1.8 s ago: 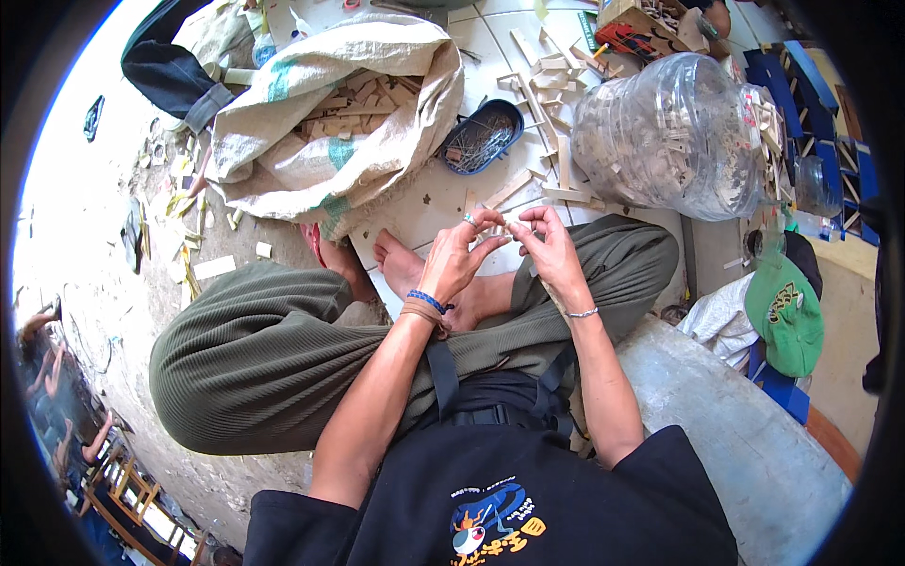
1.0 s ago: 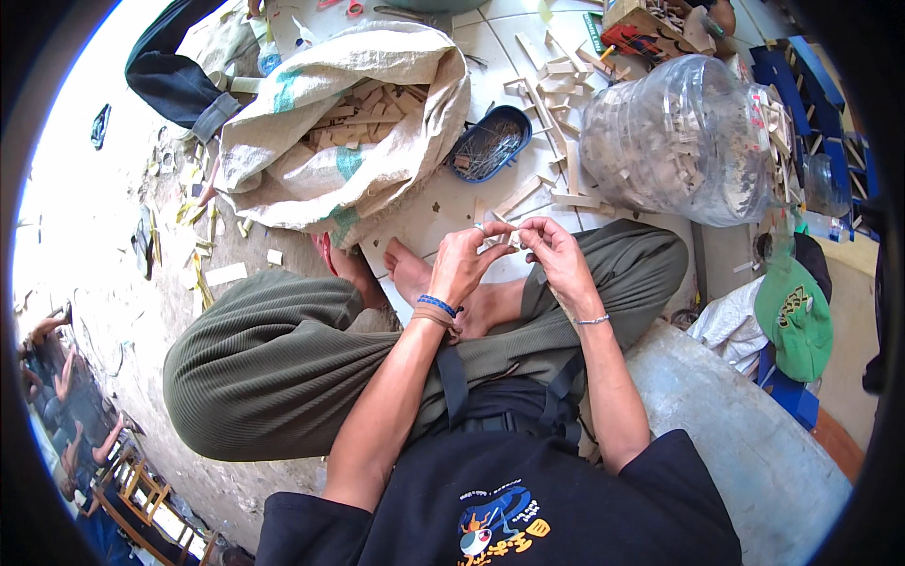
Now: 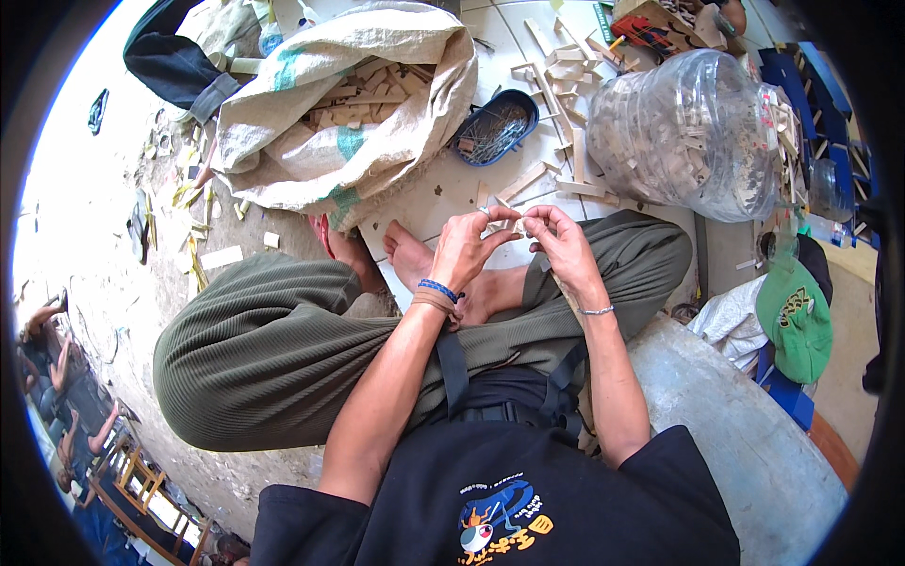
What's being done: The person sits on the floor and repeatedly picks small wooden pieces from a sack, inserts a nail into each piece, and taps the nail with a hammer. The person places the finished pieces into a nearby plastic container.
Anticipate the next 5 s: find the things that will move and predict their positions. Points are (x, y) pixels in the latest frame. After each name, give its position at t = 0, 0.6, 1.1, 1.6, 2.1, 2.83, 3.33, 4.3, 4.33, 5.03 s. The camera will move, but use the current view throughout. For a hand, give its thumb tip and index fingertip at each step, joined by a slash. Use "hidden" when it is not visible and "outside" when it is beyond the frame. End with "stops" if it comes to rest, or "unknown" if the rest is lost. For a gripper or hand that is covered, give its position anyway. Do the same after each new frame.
right hand: (527, 219)/(524, 219) (526, 219)/(526, 217) (526, 219)/(529, 215) (525, 218)/(527, 218) (524, 220)/(527, 219) (527, 218)/(531, 217) (526, 216)/(529, 215) (583, 276)/(594, 270) (583, 290)/(594, 285) (568, 313)/(580, 274)

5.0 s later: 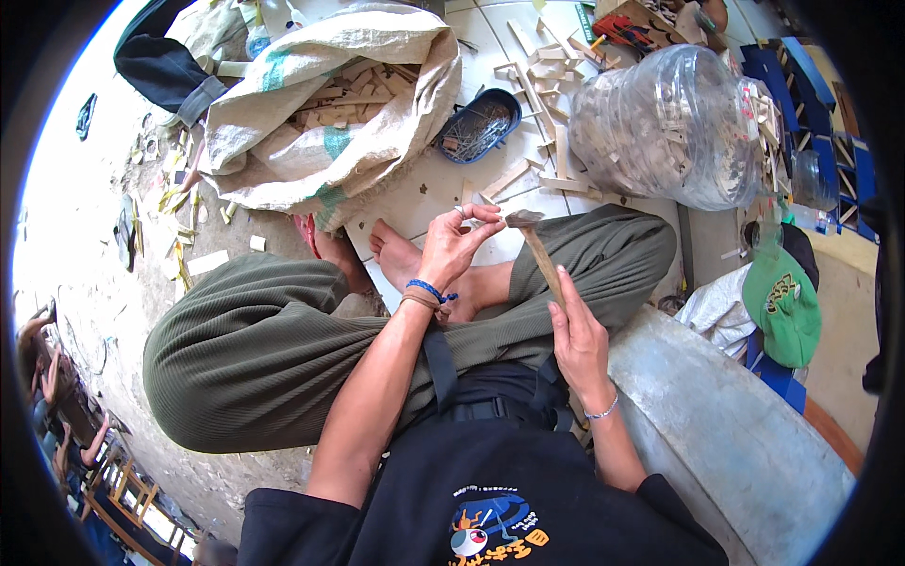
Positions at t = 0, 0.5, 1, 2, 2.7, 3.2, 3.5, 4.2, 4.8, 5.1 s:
wooden-handled hammer: (556, 284) (546, 280) (556, 279) (551, 219) (539, 223) (540, 222) (540, 220) (542, 221) (555, 273) (560, 270)
right hand: (555, 305)/(566, 266) (551, 296)/(553, 257) (551, 296)/(558, 260) (524, 206)/(531, 211) (519, 208)/(527, 228) (520, 209)/(527, 227) (519, 207)/(523, 224) (520, 208)/(528, 212) (552, 290)/(556, 253) (551, 288)/(561, 254)

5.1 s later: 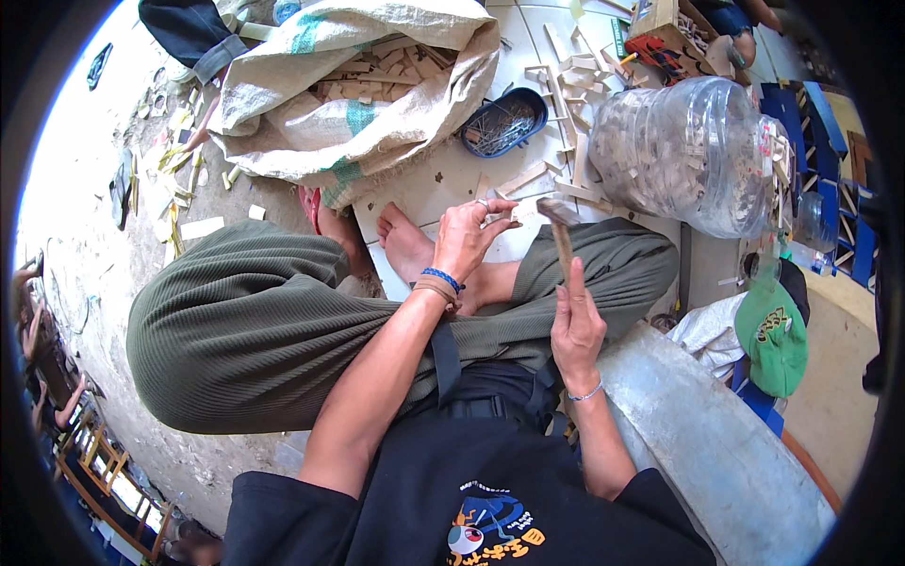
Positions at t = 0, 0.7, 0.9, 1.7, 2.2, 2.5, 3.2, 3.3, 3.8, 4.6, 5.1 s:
wooden-handled hammer: (570, 276) (571, 284) (559, 278) (625, 257) (648, 265) (640, 263) (580, 340) (576, 338) (573, 314) (564, 266) (564, 266)
small wooden strip assembly: (503, 209) (502, 210) (503, 209) (575, 278) (590, 302) (582, 297) (451, 183) (454, 190) (447, 199) (416, 183) (432, 183)
small pale wooden piece: (522, 212) (520, 213) (519, 213) (602, 280) (622, 304) (616, 300) (456, 138) (457, 147) (462, 189) (444, 197) (454, 195)
left hand: (510, 223)/(511, 204) (512, 223)/(510, 204) (511, 221)/(510, 203) (588, 305)/(598, 262) (600, 326)/(619, 280) (593, 318)/(617, 275) (448, 175)/(446, 160) (448, 179)/(455, 171) (463, 195)/(450, 199) (413, 171)/(419, 170) (423, 162)/(429, 164)
right hand: (556, 293)/(573, 260) (552, 291)/(568, 259) (550, 291)/(563, 258) (630, 251)/(597, 261) (646, 260)/(616, 287) (639, 256)/(612, 283) (582, 345)/(596, 333) (574, 348)/(589, 338) (527, 211)/(538, 201) (475, 225)/(480, 219) (483, 229)/(483, 223)

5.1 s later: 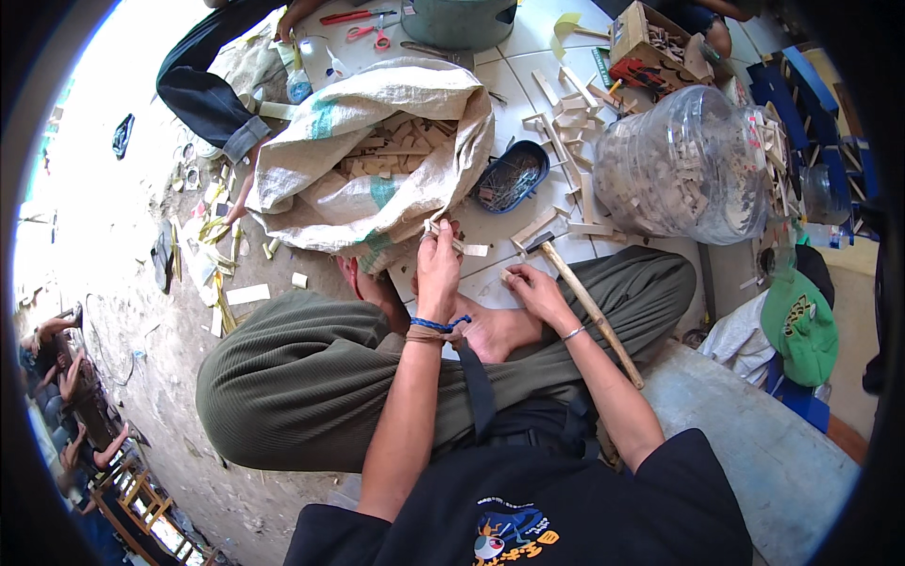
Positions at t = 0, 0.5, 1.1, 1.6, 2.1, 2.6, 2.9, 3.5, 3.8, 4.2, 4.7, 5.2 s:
small wooden strip assembly: (455, 242) (442, 241) (464, 248) (472, 245) (515, 244) (506, 240) stops
small pale wooden block: (506, 275) (508, 276) (509, 277) (506, 276) (534, 234) (521, 234) stops
left hand: (444, 224)/(451, 224) (450, 227)/(452, 234) (474, 244)/(467, 242) (474, 250)/(471, 235) (510, 249)/(512, 229) (504, 245)/(505, 225) (505, 244)/(505, 225) (507, 245)/(506, 225) (507, 246)/(506, 225) (513, 249)/(511, 228) (520, 254)/(509, 222) (517, 245)/(511, 229)
right hand: (509, 277)/(509, 271) (509, 271)/(512, 272) (512, 273)/(511, 270) (512, 272)/(515, 264) (542, 233)/(534, 228) (528, 231)/(520, 230) stops

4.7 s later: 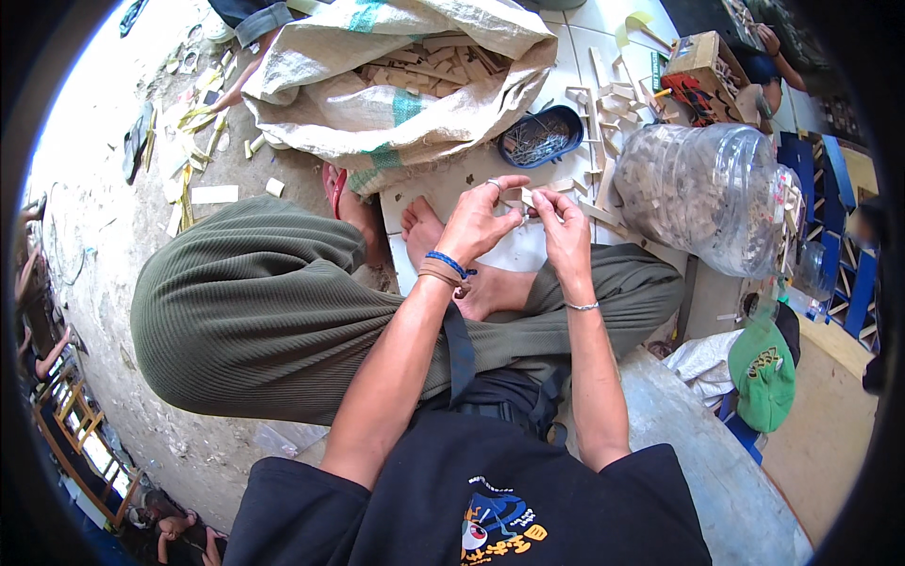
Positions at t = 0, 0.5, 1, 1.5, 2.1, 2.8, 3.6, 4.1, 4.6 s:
wooden-handled hammer: hidden hidden hidden (571, 265) (567, 273) (543, 206) (540, 198) (541, 199) (555, 275)
left hand: (529, 215)/(525, 180) (529, 206)/(525, 188) (525, 208)/(523, 189) (522, 211)/(525, 191) (513, 209)/(518, 189) (506, 206)/(511, 188) (513, 208)/(516, 194) stops
right hand: (537, 194)/(531, 194) (537, 196)/(531, 196) (535, 197)/(530, 197) (575, 263)/(590, 258) (576, 313)/(585, 292) (526, 200)/(530, 207) (526, 201)/(526, 213) (526, 202)/(528, 210) (559, 305)/(575, 271)

